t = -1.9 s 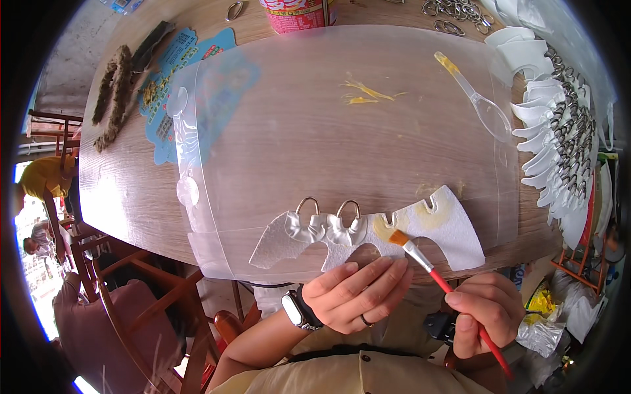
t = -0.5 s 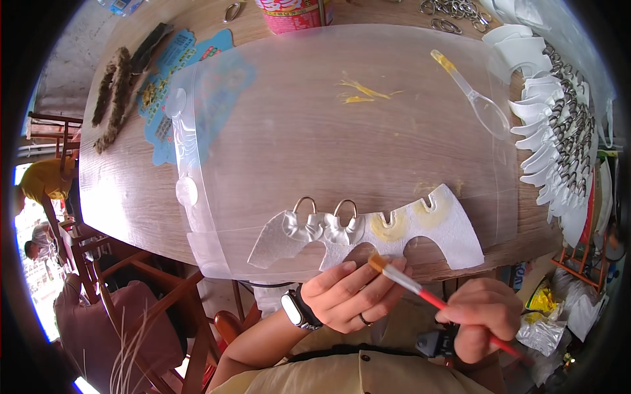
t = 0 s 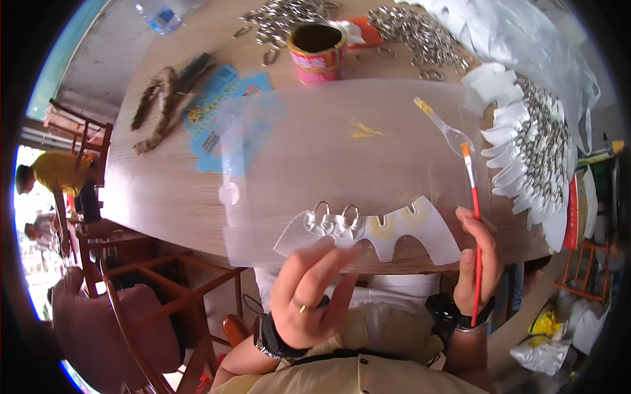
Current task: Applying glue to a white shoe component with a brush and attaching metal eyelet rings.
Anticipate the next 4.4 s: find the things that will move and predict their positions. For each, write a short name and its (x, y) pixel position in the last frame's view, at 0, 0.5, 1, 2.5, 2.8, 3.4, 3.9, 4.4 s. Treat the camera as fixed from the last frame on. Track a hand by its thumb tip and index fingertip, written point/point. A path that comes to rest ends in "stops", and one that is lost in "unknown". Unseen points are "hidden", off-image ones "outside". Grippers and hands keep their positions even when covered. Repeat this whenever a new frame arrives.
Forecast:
white shoe component with eyelet rings: (373, 230) (378, 243) (330, 209) (375, 222) (374, 222) (375, 221) (372, 221) (370, 221)
red-handled glue brush: (478, 227) (474, 225) (488, 226) (346, 8) outside (357, 7) (392, 6) (423, 52)
left hand: (350, 280)/(348, 245) (347, 253)/(337, 238) (301, 244)/(278, 231) (350, 244)/(357, 229) (351, 244)/(355, 229) (349, 243)/(356, 228) (347, 242)/(354, 228) (348, 240)/(351, 229)
right hand: (467, 249)/(467, 218) (462, 240)/(467, 208) (484, 235)/(479, 203) (325, 16)/(339, 16) outside (332, 16)/(347, 21) (372, 4)/(374, 8) (400, 49)/(396, 65)

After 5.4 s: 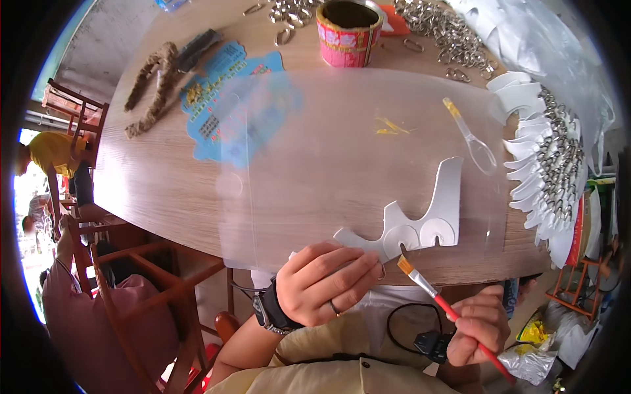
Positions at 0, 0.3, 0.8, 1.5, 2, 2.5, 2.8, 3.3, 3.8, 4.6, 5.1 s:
red-handled glue brush: (454, 315) (445, 310) (447, 312) (494, 321) (460, 295) (465, 301) (457, 297) (460, 296) (455, 296) (462, 299) (481, 299)
right hand: (467, 343)/(464, 322) (456, 338)/(454, 321) (469, 343)/(463, 324) (538, 322)/(516, 325) (485, 323)/(475, 307) (491, 327)/(483, 311) (480, 324)/(473, 306) (485, 322)/(475, 305) (479, 322)/(470, 305) (484, 323)/(475, 307) (522, 293)/(500, 302)

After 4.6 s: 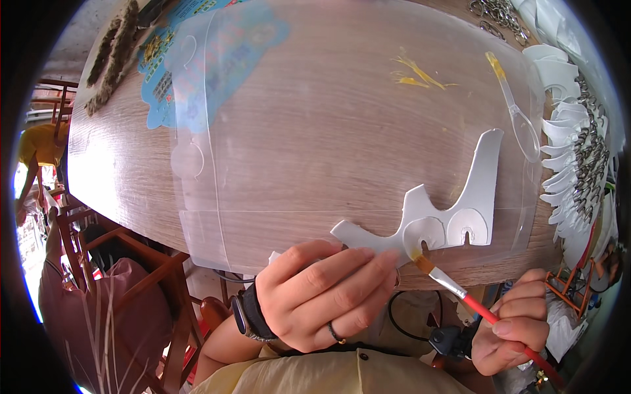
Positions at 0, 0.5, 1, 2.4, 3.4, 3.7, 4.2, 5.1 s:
red-handled glue brush: (486, 314) (505, 313) (495, 304) (491, 306) (527, 302) (496, 305) (489, 307) (513, 308)
right hand: (507, 348)/(498, 325) (550, 315)/(523, 319) (521, 343)/(510, 324) (512, 338)/(503, 317) (540, 337)/(532, 322) (495, 343)/(501, 321) (490, 334)/(495, 314) (524, 335)/(524, 319)

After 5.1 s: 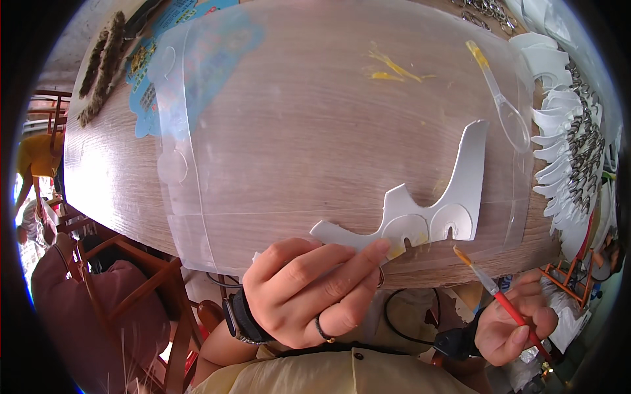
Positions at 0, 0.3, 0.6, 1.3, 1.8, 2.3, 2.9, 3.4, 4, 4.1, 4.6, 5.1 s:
white shoe component with eyelet rings: (387, 232) (386, 234) (384, 221) (392, 223) (389, 224) (376, 219) (379, 232) stops
red-handled glue brush: (507, 304) (576, 292) hidden hidden hidden hidden (472, 323) (465, 314) (473, 311) (486, 328) (508, 317) (509, 299)
left hand: (361, 267)/(362, 275) (361, 273)/(368, 273) (354, 266)/(372, 258) (364, 267)/(382, 257) (360, 267)/(378, 262) (353, 259)/(363, 264) (356, 270)/(361, 277) (354, 273)/(359, 282) stops
right hand: (519, 332)/(519, 315) (581, 340)/(571, 321) unknown

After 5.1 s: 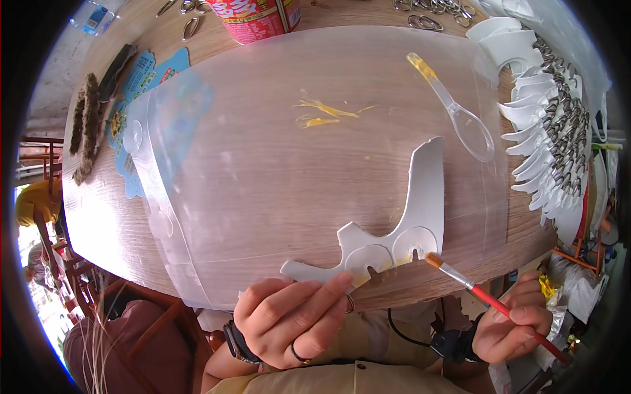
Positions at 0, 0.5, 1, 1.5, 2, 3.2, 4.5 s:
white shoe component with eyelet rings: (348, 260) (348, 261) (347, 259) (347, 259) (348, 259) (347, 243) (322, 360)
red-handled glue brush: (497, 305) (476, 319) (470, 319) (489, 320) (491, 317) (517, 178) (543, 182)
left hand: (334, 296)/(335, 305) (334, 297)/(335, 306) (334, 297)/(335, 304) (332, 294)/(335, 303) (333, 293)/(334, 300) (330, 268)/(324, 263) (288, 381)/(237, 337)
right hand: (523, 337)/(510, 322) (494, 364)/(489, 340) (483, 364)/(479, 338) (502, 355)/(498, 333) (511, 351)/(502, 329) (496, 132)/(479, 177) (510, 213)/(502, 189)

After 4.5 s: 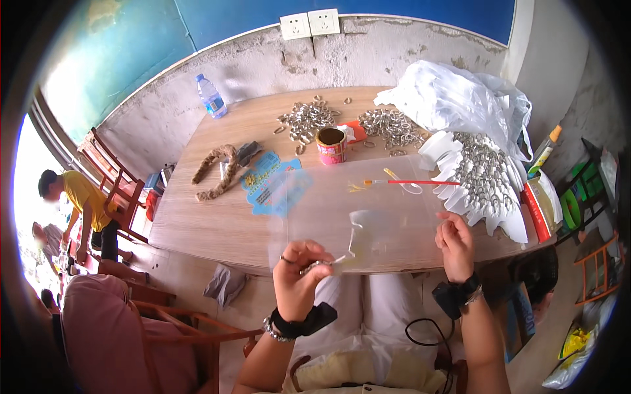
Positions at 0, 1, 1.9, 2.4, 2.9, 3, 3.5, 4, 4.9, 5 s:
white shoe component with eyelet rings: (348, 256) (203, 265) (209, 262) (217, 261) (241, 280) (243, 284) (291, 293) (397, 250) (370, 256) (369, 255)
oval metal eyelet ring: hidden hidden hidden hidden (337, 222) (334, 221) (348, 203) (459, 215) (382, 241) (380, 242)
left hand: (332, 265)/(315, 247) (196, 282)/(201, 274) (203, 276)/(204, 270) (217, 279)/(211, 271) (240, 298)/(228, 287) (242, 304)/(230, 293) (284, 312)/(274, 302) (380, 264)/(373, 258) (356, 261)/(356, 252) (356, 261)/(356, 251)
right hand: (443, 223)/(437, 215) (290, 151)/(296, 148) (307, 141)/(311, 138) (290, 139)/(291, 138) (336, 224)/(340, 218) (335, 221)/(340, 215) (352, 201)/(359, 202) (464, 207)/(463, 205) (383, 235)/(384, 232) (380, 237)/(382, 232)

